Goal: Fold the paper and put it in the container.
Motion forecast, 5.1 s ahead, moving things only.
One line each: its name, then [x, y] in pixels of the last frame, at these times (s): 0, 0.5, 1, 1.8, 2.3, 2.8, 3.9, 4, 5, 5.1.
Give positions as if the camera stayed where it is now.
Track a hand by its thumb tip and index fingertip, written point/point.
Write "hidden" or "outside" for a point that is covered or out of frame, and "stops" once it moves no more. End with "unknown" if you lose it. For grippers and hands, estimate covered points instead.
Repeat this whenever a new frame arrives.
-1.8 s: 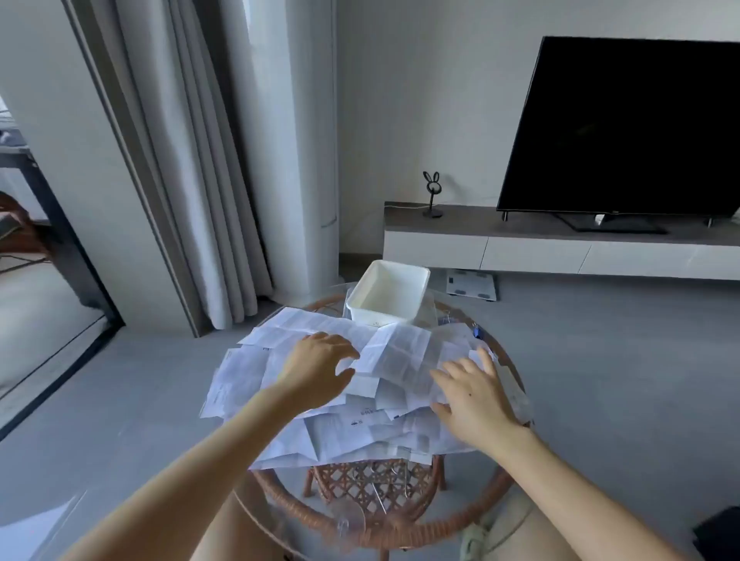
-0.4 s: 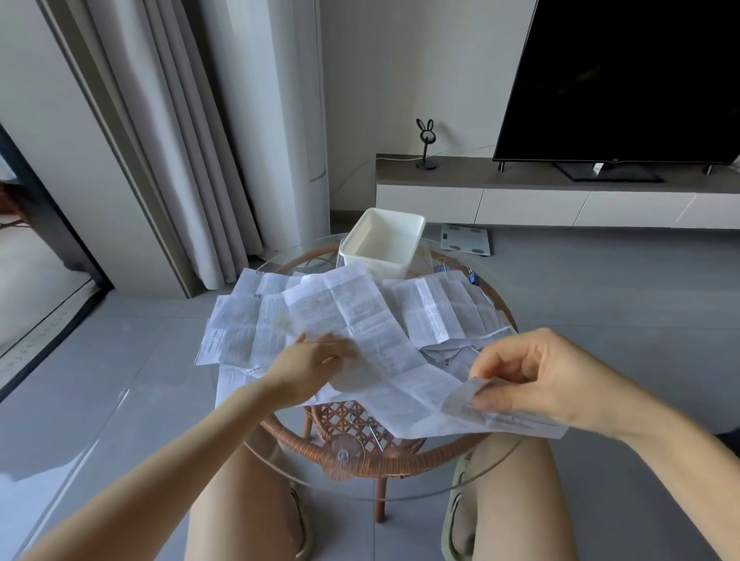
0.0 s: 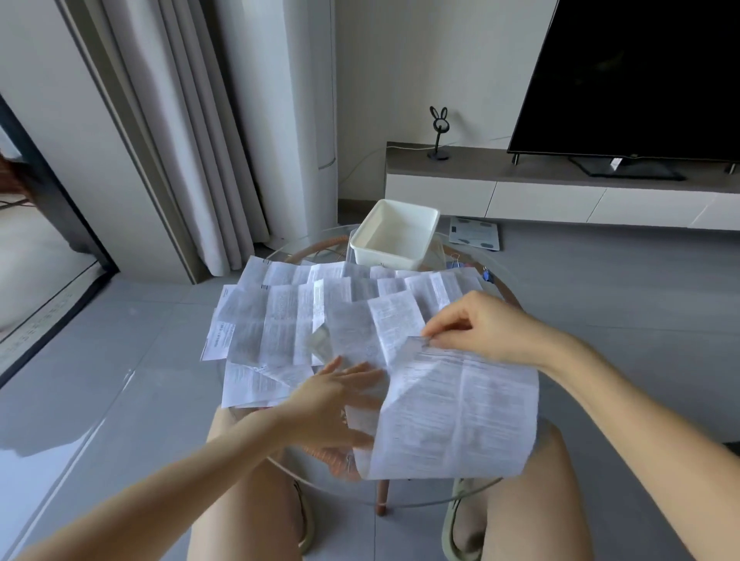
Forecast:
printed white paper leaflet: [434, 399] [392, 387] [394, 383] [393, 388] [378, 362] [387, 371] [383, 367] [396, 397] [444, 357] [443, 388]
left hand: [379, 435]/[395, 401] [348, 348]/[331, 348] [384, 421]/[397, 374] [381, 445]/[395, 374] [382, 458]/[394, 374] [380, 461]/[399, 375] [316, 391]/[376, 369] [321, 411]/[370, 390] [376, 340]/[406, 294] [396, 421]/[422, 361]
right hand: [425, 345]/[413, 339] [349, 307]/[344, 307] [343, 314]/[348, 310] [342, 313]/[350, 312] [381, 439]/[382, 417] [437, 433]/[425, 399] [430, 405]/[446, 422] [443, 431]/[461, 449] [474, 388]/[469, 368] [457, 422]/[453, 401]

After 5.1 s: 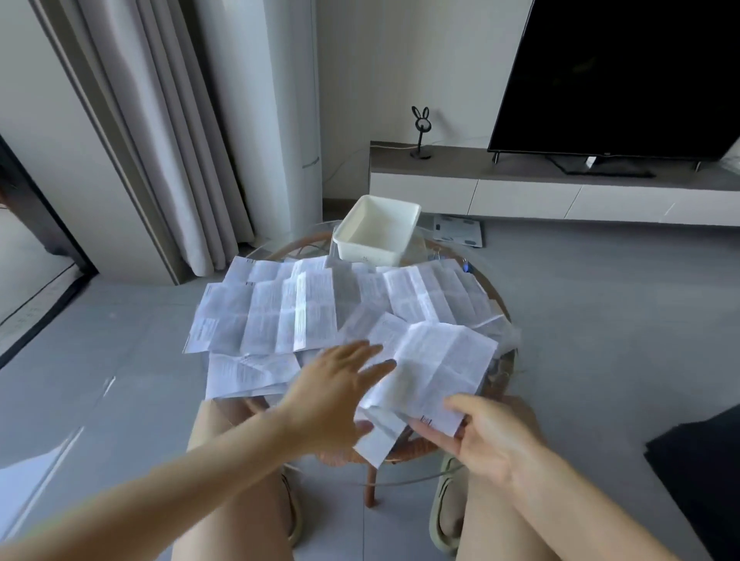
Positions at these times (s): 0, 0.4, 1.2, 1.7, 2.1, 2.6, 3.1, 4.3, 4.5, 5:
printed white paper leaflet: [422, 370] [379, 376] [373, 371] [378, 381] [378, 380] [378, 379] [378, 379] [367, 380] [371, 379] [365, 364]
left hand: [379, 406]/[402, 347] [352, 417]/[372, 400] [352, 369]/[345, 385] [367, 385]/[361, 367] [365, 381]/[359, 365] [367, 381]/[359, 363] [369, 391]/[360, 354] [337, 415]/[348, 372] [336, 420]/[350, 374] [329, 432]/[347, 417]
right hand: [436, 403]/[432, 383] [458, 446]/[456, 361] [396, 362]/[423, 369] [398, 365]/[422, 371] [392, 363]/[419, 369] [396, 356]/[416, 369] [393, 354]/[415, 370] [419, 398]/[424, 358] [442, 394]/[436, 361] [408, 393]/[416, 396]

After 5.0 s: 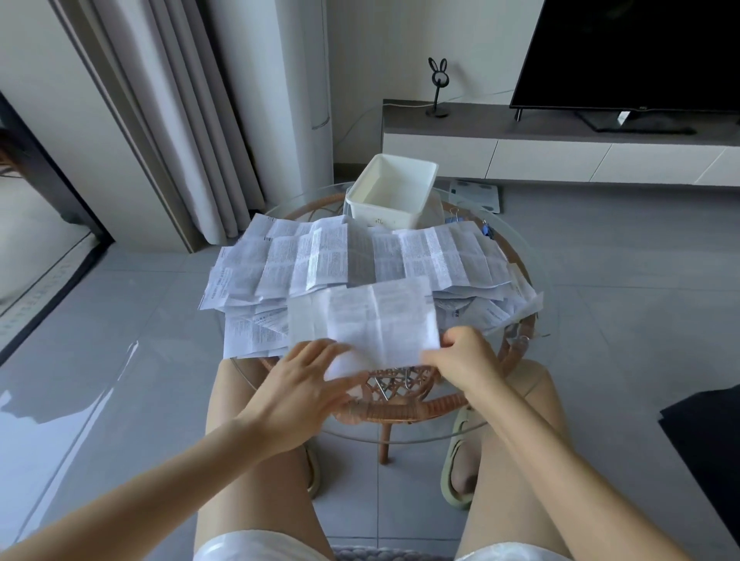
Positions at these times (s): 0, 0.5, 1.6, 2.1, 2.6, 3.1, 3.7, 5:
printed white paper leaflet: [382, 327] [399, 378] [394, 380] [402, 377] [401, 372] [405, 381] [459, 362] [459, 362]
small cream paper with green print: [308, 318] [308, 318] [308, 318] [308, 318] [308, 318] [308, 318] [308, 318] [418, 432]
left hand: [345, 393]/[363, 378] [349, 400]/[377, 339] [370, 392]/[354, 375] [359, 400]/[398, 391] [396, 398]/[404, 380] [390, 408]/[404, 385] [344, 402]/[355, 379] [382, 408]/[391, 415]
right hand: [425, 356]/[433, 359] [455, 384]/[445, 390] [429, 407]/[445, 420] [430, 392]/[452, 406] [408, 390]/[413, 358] [431, 402]/[424, 368] [451, 389]/[443, 370] [460, 427]/[423, 425]

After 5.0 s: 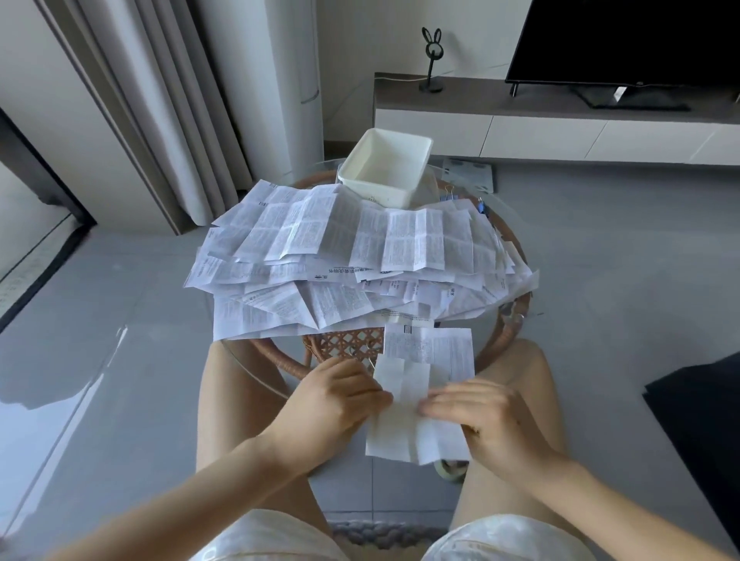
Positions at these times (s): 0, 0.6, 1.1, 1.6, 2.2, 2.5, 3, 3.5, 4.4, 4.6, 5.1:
small cream paper with green print: [414, 411] [422, 346] [402, 373] [402, 355] [409, 365] [417, 353] [416, 358] [411, 359] [428, 341] [430, 335] [434, 330]
left hand: [377, 387]/[387, 394] [382, 356]/[371, 365] [379, 326]/[388, 337] [412, 317]/[403, 287] [383, 355]/[378, 340] [415, 406]/[418, 375] [402, 408]/[418, 384] [399, 408]/[416, 383] [394, 322]/[397, 334] [397, 317]/[400, 333] [428, 362]/[422, 367]
right hand: [456, 404]/[419, 404] [427, 348]/[433, 364] [440, 337]/[409, 333] [417, 345]/[430, 368] [432, 368]/[433, 374] [432, 368]/[435, 370] [424, 376]/[456, 363] [425, 352]/[448, 360] [443, 341]/[445, 336] [444, 338]/[447, 329] [446, 334]/[446, 326]

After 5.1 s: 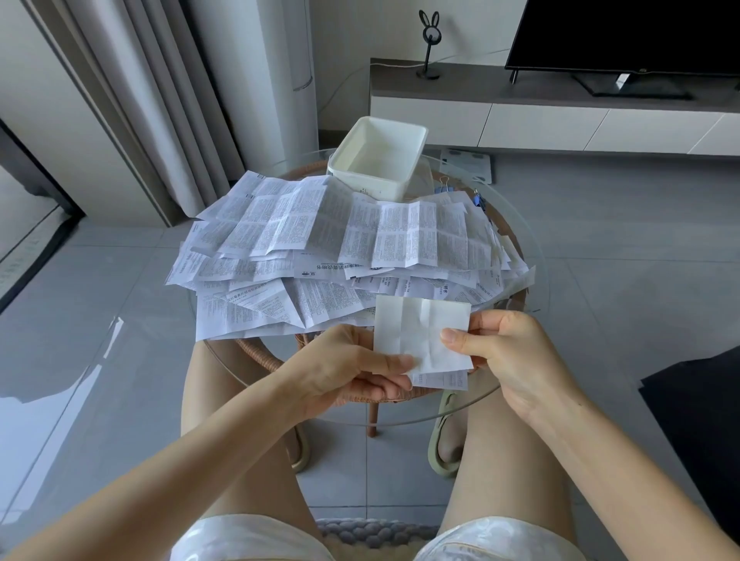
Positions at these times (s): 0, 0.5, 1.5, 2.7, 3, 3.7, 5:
small cream paper with green print: [422, 334] [420, 302] [464, 303] [480, 347] stops
long creased printed paper leaflet: [345, 226] [345, 226] [345, 226] [345, 226] [361, 233] [389, 292] [374, 305]
left hand: [416, 367]/[410, 373] [420, 336]/[417, 345] [430, 319]/[419, 316] [357, 280]/[353, 254] [333, 247]/[351, 247] [324, 324]/[341, 322] [314, 241]/[294, 243]
right hand: [437, 336]/[437, 327] [414, 334]/[422, 309] [490, 336]/[502, 317] [485, 298]/[466, 288] [498, 265]/[470, 272] [403, 251]/[416, 260] [317, 235]/[320, 226]

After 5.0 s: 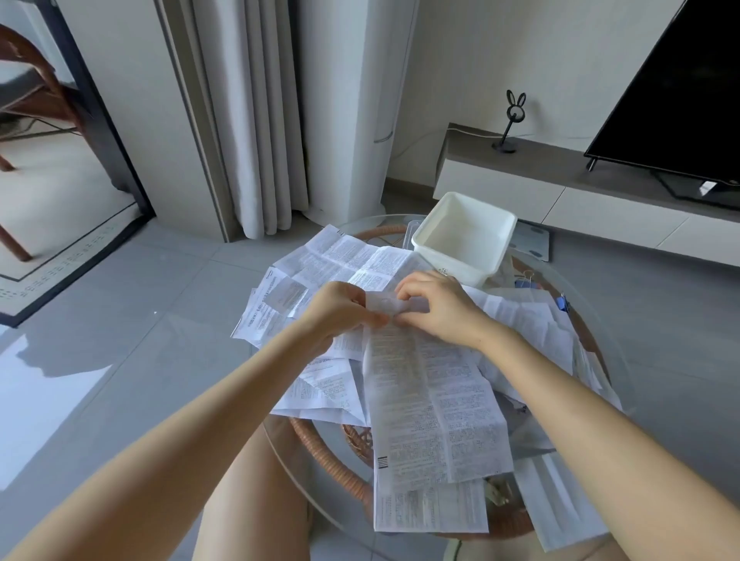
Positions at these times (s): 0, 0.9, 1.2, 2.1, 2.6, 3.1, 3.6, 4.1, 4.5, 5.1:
long creased printed paper leaflet: [431, 396] [450, 385] [443, 383] [452, 393] [448, 414] [440, 419] [447, 400] [449, 380] [446, 376] [454, 384]
left hand: [390, 323]/[369, 320] [429, 278]/[427, 300] [437, 297]/[438, 296] [390, 410]/[388, 411] [404, 442]/[431, 436] [366, 454]/[434, 441] [424, 445]/[443, 431] [429, 378]/[387, 404] [426, 382]/[403, 337] [442, 384]/[441, 371]
right hand: [392, 314]/[397, 305] [450, 287]/[429, 277] [451, 292]/[450, 272] [478, 304]/[505, 309] [452, 334]/[471, 329] [439, 344]/[449, 341] [488, 474]/[446, 435] [484, 373]/[487, 378] [478, 362]/[507, 376] [485, 357]/[508, 370]

